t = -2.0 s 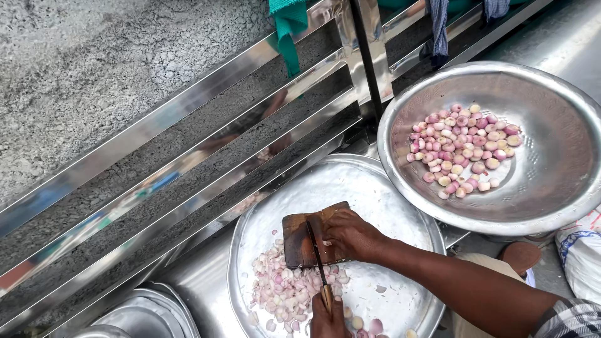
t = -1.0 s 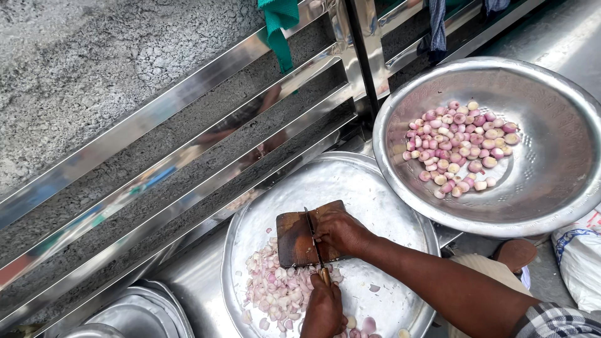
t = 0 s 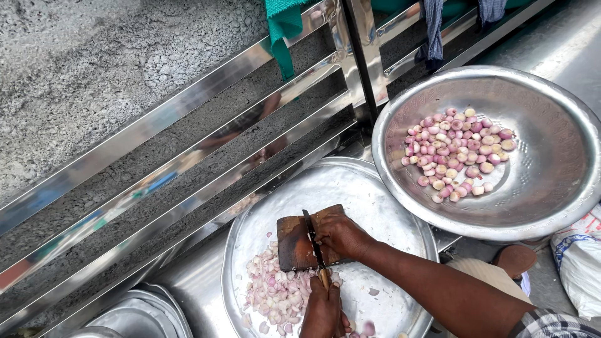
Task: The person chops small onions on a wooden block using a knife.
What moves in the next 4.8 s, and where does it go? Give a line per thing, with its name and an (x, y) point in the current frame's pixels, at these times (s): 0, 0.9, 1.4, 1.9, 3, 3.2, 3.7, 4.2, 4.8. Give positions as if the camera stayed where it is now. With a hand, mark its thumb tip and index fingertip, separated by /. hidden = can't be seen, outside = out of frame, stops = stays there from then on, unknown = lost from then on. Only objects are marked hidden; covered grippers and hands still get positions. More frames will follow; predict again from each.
knife with wooden handle: (319, 259) (318, 258) (320, 262) (310, 276) (310, 309) (318, 304) (319, 267) (317, 255) (320, 258)
small peeled onion: (316, 240) (315, 241) (315, 244) (297, 260) hidden hidden hidden hidden hidden
small peeled onion: hidden hidden hidden hidden (364, 303) (333, 256) (321, 241) (316, 240) (316, 244)
left hand: (336, 285)/(332, 283) (333, 284)/(325, 283) (339, 284)/(333, 287) (327, 298)/(322, 299) (330, 337)/(320, 332) (335, 333)/(324, 323) (333, 290)/(330, 289) (331, 278)/(322, 279) (333, 281)/(324, 280)
right hand: (321, 242)/(317, 241) (321, 242)/(320, 242) (322, 246)/(319, 245) (323, 241)/(322, 239) (366, 309)/(363, 298) (336, 264)/(329, 253) (322, 245)/(322, 240) stops

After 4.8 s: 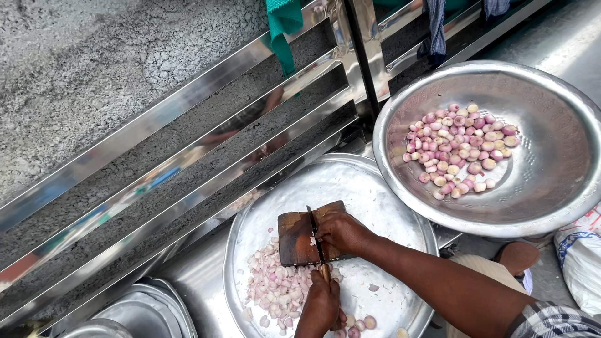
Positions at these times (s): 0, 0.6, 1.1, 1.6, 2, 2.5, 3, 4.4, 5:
knife with wooden handle: (320, 254) (322, 255) (318, 255) (319, 255) (320, 255) (312, 257) (326, 256) (306, 301) (316, 254)
small peeled onion: (316, 240) (317, 240) (312, 241) (312, 239) (313, 241) (307, 244) (305, 244) hidden hidden
small peeled onion: hidden hidden hidden hidden hidden hidden hidden (356, 274) (320, 233)
left hand: (333, 277)/(325, 277) (337, 278)/(329, 277) (333, 276)/(329, 280) (334, 280)/(324, 280) (337, 278)/(327, 279) (331, 279)/(325, 281) (342, 282)/(331, 280) (328, 330)/(319, 326) (330, 273)/(327, 279)
right hand: (322, 240)/(318, 237) (323, 240)/(319, 238) (323, 239)/(320, 238) (322, 238)/(318, 237) (320, 239)/(317, 239) (319, 239)/(317, 238) (326, 220)/(320, 208) (361, 283)/(353, 269) (320, 235)/(322, 233)

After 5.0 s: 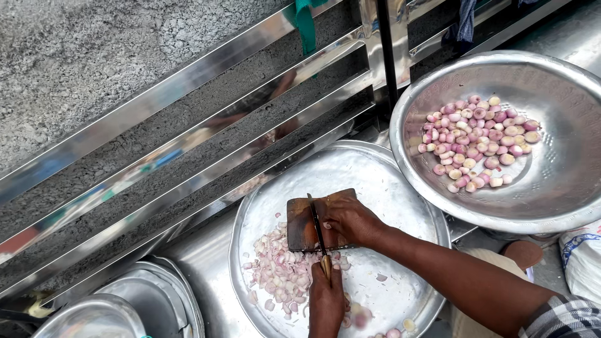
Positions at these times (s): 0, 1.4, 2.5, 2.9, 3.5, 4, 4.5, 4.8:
knife with wooden handle: (322, 246) (321, 243) (324, 244) (326, 239) (323, 245) (313, 257) (295, 278) (307, 285)
small peeled onion: (327, 225) (318, 225) (319, 226) (319, 224) (314, 225) (296, 240) hidden hidden
left hand: (335, 266)/(332, 272) (339, 271)/(331, 268) (337, 269)/(328, 271) (340, 266)/(331, 268) (341, 270)/(333, 269) (335, 275)/(328, 276) (317, 299)/(307, 301) (327, 306)/(316, 307)
right hand: (327, 227)/(329, 225) (325, 228)/(323, 226) (330, 225)/(323, 223) (330, 225)/(328, 226) (328, 225)/(325, 226) (329, 216)/(321, 205) (334, 209)/(327, 201) (345, 223)/(335, 208)

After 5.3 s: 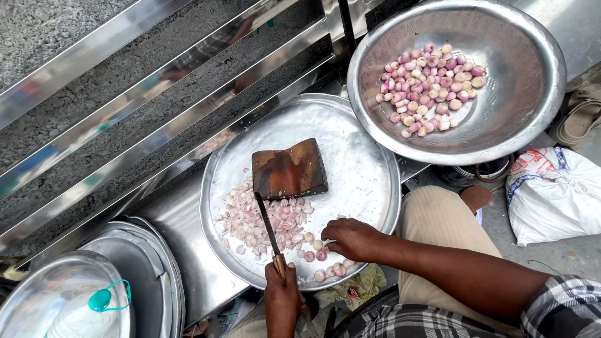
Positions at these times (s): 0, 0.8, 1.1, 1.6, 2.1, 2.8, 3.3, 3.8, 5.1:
knife with wooden handle: (274, 244) (277, 235) (281, 228) (282, 189) (280, 190) (285, 200) stops
small peeled onion: (327, 248) (309, 196) (288, 182) (285, 177) (281, 177) (282, 179) (280, 184) stops
left hand: (291, 264)/(286, 269) (292, 261)/(288, 260) (294, 247)/(286, 241) (297, 207)/(291, 211) (290, 211)/(282, 214) (297, 222)/(289, 224) stops
right hand: (330, 248)/(326, 240) (312, 204)/(308, 196) (291, 185)/(288, 177) (285, 179)/(287, 176) (286, 177)/(284, 176) stops

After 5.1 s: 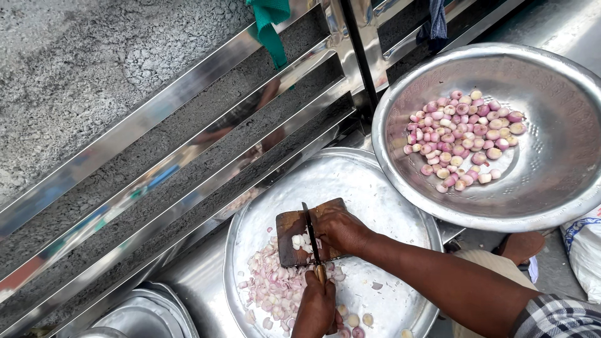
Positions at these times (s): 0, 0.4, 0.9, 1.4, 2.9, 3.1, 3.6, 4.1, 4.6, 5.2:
knife with wooden handle: (316, 253) (312, 258) (310, 260) (323, 258) (301, 317) (293, 320) (307, 301) (314, 273) (326, 251) (328, 247)
small peeled onion: hidden hidden hidden hidden (367, 321) (362, 324) (346, 294) (316, 230) (323, 229) (324, 226)
left hand: (333, 281)/(324, 281) (330, 282)/(324, 282) (328, 284)/(319, 287) (337, 279)/(331, 280) outside outside (327, 330)/(321, 325) (332, 295)/(326, 295) (345, 277)/(337, 279) (345, 270)/(336, 271)
right hand: (318, 237)/(315, 238) (318, 239)/(315, 236) (322, 239)/(316, 238) (323, 236)/(318, 231) (367, 319)/(362, 315) (370, 331)/(362, 324) (349, 299)/(344, 289) (325, 237)/(318, 232) (329, 231)/(324, 234) (328, 226)/(325, 228)

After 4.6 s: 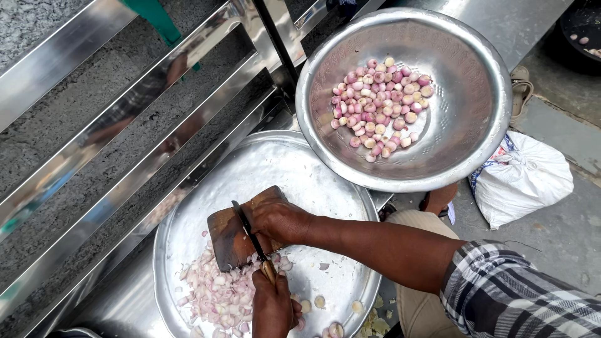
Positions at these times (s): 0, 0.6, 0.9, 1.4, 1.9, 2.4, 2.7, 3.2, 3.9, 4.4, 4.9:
knife with wooden handle: (260, 252) (262, 247) (263, 253) (263, 254) (251, 259) (259, 251) (261, 253) (261, 258) (251, 271) (246, 303) (253, 330)
small peeled onion: (254, 230) (254, 227) (250, 233) (249, 235) (243, 238) (248, 235) (249, 235) (245, 239) (232, 252) hidden hidden
left hand: (282, 273)/(275, 278) (282, 267)/(274, 269) (282, 271)/(276, 273) (282, 272)/(277, 274) (273, 279)/(267, 280) (277, 272)/(269, 273) (278, 273)/(271, 275) (281, 275)/(277, 274) (270, 288)/(263, 290) (270, 321)/(262, 326) outside
right hand: (260, 231)/(255, 234) (258, 225)/(255, 228) (257, 231)/(253, 233) (255, 232)/(252, 234) (262, 236)/(252, 239) (256, 235)/(253, 237) (258, 233)/(254, 235) (255, 236)/(252, 237) (264, 226)/(244, 214) (263, 221)/(247, 212) (319, 315)/(311, 298)

